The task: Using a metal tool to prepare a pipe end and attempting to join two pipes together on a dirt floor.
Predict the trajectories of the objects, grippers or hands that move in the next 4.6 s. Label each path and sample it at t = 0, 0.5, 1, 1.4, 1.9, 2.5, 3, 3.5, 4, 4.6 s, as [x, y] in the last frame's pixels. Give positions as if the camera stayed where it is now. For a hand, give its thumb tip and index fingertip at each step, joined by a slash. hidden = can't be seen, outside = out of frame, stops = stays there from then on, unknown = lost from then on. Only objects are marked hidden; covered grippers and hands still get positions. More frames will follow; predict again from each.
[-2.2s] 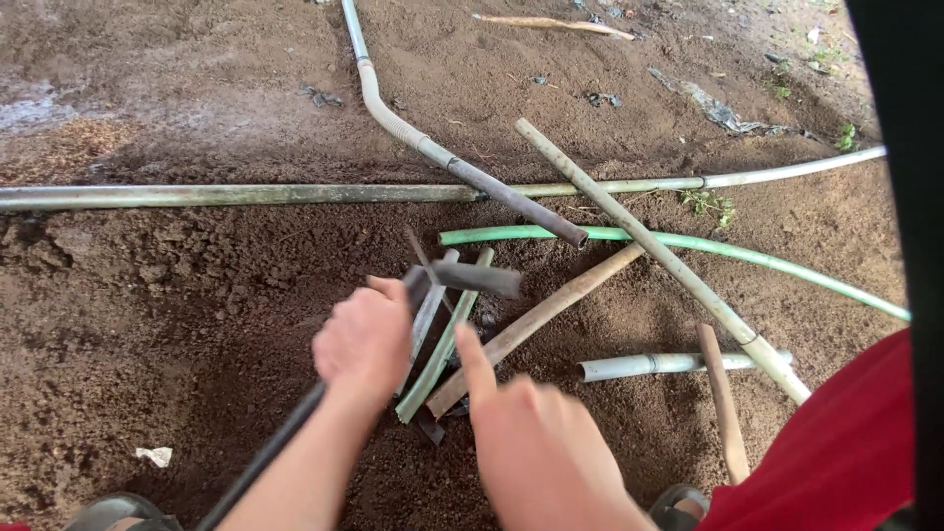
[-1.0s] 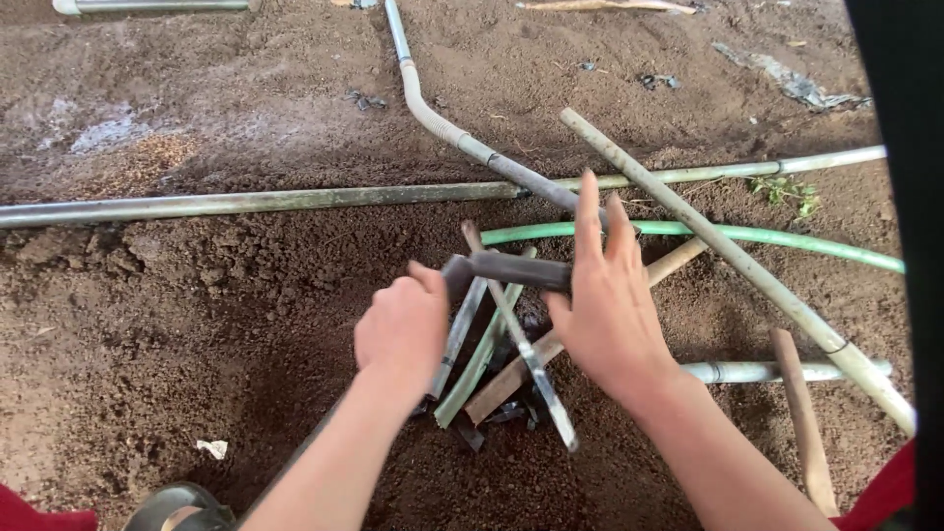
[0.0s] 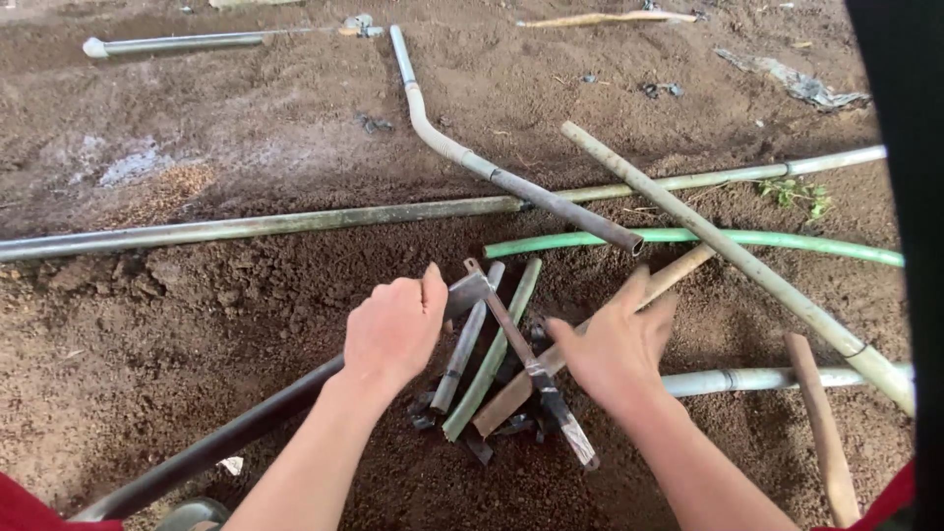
long dark gray pipe: [273, 413] [275, 421] [303, 431] [217, 337] [392, 225] [384, 213] [373, 207] [309, 197] [351, 212] [343, 222]
hacksaw blade with taped handle: [527, 358] [527, 358] [527, 358] [527, 358] [527, 358] [527, 358] [527, 358] [524, 335] [540, 345] [538, 356]
left hand: [437, 275]/[435, 332] [457, 286]/[450, 339] [391, 342]/[423, 362] [363, 300]/[367, 307] [444, 272]/[464, 290] [439, 251]/[424, 278] [438, 249]/[441, 257] [393, 235]/[402, 237] [443, 272]/[452, 273] [420, 258]/[416, 263]
right hand: [545, 332]/[643, 276] [500, 267]/[494, 301] [499, 336]/[490, 337] [458, 345]/[451, 354] [476, 339]/[484, 366] [450, 312]/[453, 344] [465, 311]/[477, 341] [535, 370]/[535, 378] [570, 384]/[566, 402] [781, 450]/[846, 446]

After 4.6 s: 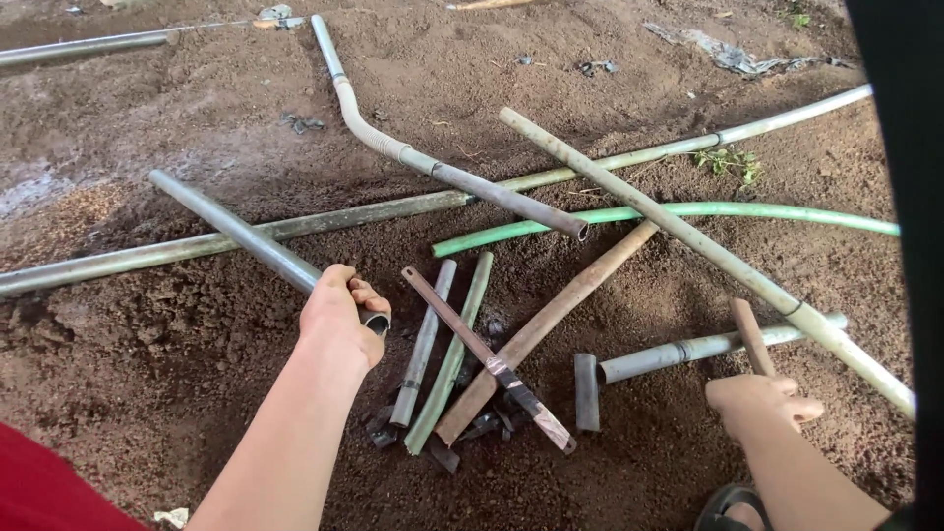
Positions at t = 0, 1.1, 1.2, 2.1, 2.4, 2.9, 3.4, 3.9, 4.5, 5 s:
long dark gray pipe: [258, 245] [236, 243] [235, 248] [243, 255] [236, 252] [164, 283] [168, 292] [148, 292] [150, 265] [151, 261]
crooked wooden stick: [769, 381] [620, 392] [608, 392] [606, 321] [606, 302] [603, 279] [669, 343] stops
short green hose piece: [453, 358] [453, 358] [453, 358] [453, 358] [453, 358] [453, 358] [453, 358] [443, 351] [451, 321] [403, 369]
left hand: [352, 273]/[347, 279] [323, 311]/[299, 330] [319, 315]/[297, 331] [317, 347]/[299, 359] [309, 339]/[315, 343] [318, 326]/[313, 325] [315, 333]/[318, 339] [292, 334]/[294, 345] [285, 271]/[299, 269] [269, 266]/[286, 266]
right hand: [728, 415]/[784, 403] [657, 129]/[689, 158] [623, 244]/[647, 262] [575, 324]/[581, 298] [540, 267]/[539, 243] [573, 286]/[567, 246] [434, 378]/[457, 404] [404, 393]/[427, 397] [421, 425]/[422, 394] [440, 439]/[438, 433]

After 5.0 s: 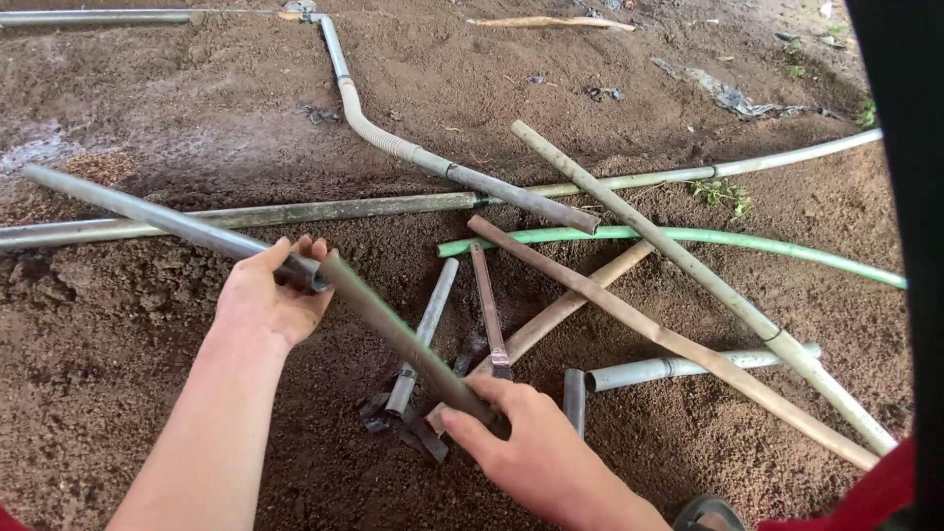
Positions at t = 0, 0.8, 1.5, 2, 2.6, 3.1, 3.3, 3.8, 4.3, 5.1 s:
long dark gray pipe: [174, 224] [163, 224] [176, 225] [232, 222] [239, 222] [216, 207] [218, 221] [174, 223] [200, 208] [176, 202]
short green hose piece: [410, 348] [400, 360] [404, 388] [401, 409] [388, 411] [379, 409] [383, 404] [371, 393] [365, 372] [355, 354]
left hand: [285, 242]/[301, 244] [267, 243]/[279, 250] [273, 260]/[274, 257] [304, 267]/[303, 278] [292, 260]/[301, 280] [281, 259]/[297, 275] [282, 264]/[303, 282] [231, 270]/[270, 286] [261, 267]/[310, 289] [289, 284]/[337, 291]
right hand: [443, 415]/[438, 413] [437, 393]/[414, 373] [409, 374]/[375, 403] [392, 372]/[366, 423] [340, 423]/[367, 427] [343, 431]/[354, 428] [347, 428]/[366, 427] [348, 426]/[363, 451] [359, 417]/[372, 427] [455, 219]/[480, 232]

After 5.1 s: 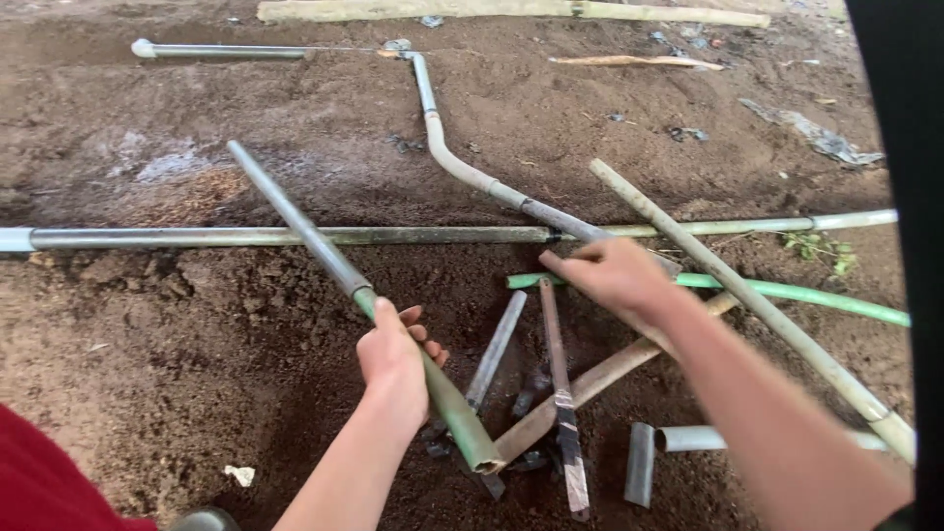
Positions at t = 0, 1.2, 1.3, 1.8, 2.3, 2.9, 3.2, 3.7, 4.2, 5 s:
long dark gray pipe: [298, 221] [295, 219] [297, 218] [306, 220] [301, 216] [295, 209] [287, 203] [276, 204] [285, 215] [277, 229]
short green hose piece: [429, 376] [417, 377] [424, 374] [446, 362] [442, 355] [427, 334] [407, 321] [402, 302] [412, 311] [410, 314]
bent pipe with corrugated section: [488, 184] [548, 21] [666, 21] [891, 230] [807, 499] [761, 512] [755, 522] outside outside outside
left hand: [380, 303]/[420, 314] [373, 305]/[412, 317] [374, 303]/[415, 315] [404, 301]/[432, 314] [415, 305]/[443, 315] [408, 303]/[436, 314] [393, 293]/[419, 295] [401, 285]/[411, 288] [404, 293]/[423, 296] [414, 303]/[429, 313]
right hand: [540, 257]/[560, 270] [553, 168]/[550, 182] [618, 137]/[616, 160] [603, 299]/[602, 312] [565, 331]/[526, 362] [534, 418]/[563, 394] [521, 421]/[547, 406] [556, 425]/[579, 441] [544, 429]/[574, 456] [525, 411]/[551, 419]

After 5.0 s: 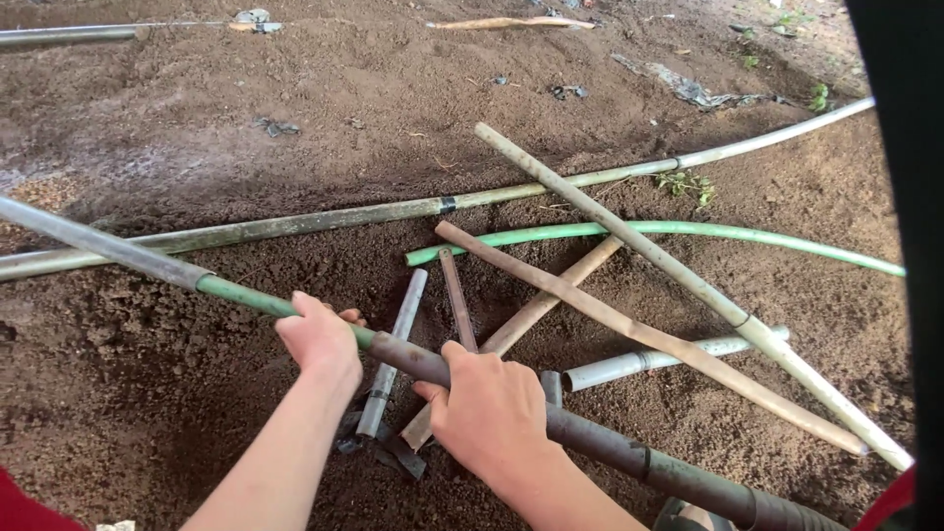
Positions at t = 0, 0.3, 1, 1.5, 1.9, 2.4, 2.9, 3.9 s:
long dark gray pipe: [89, 239] [82, 245] [68, 303] [55, 304] [46, 298] [58, 300] [53, 284] [66, 279]
short green hose piece: [289, 310] [296, 318] [301, 351] [309, 346] [300, 343] [303, 341] [299, 348] [317, 335]
bent pipe with corrugated section: [745, 504] [709, 482] [728, 430] [733, 421] [741, 436] [748, 438] [733, 477] [757, 458]
left hand: [291, 297]/[313, 305] [308, 313]/[326, 319] [177, 304]/[212, 311] [192, 310]/[223, 318] [183, 302]/[214, 308] [192, 302]/[222, 307] [196, 299]/[221, 306] [210, 301]/[225, 296]
right hand: [421, 386]/[449, 387] [401, 380]/[428, 380] [422, 378]/[447, 387] [432, 374]/[453, 377] [414, 377]/[448, 391] [416, 373]/[455, 389] [399, 379]/[448, 374] [416, 369]/[459, 376]

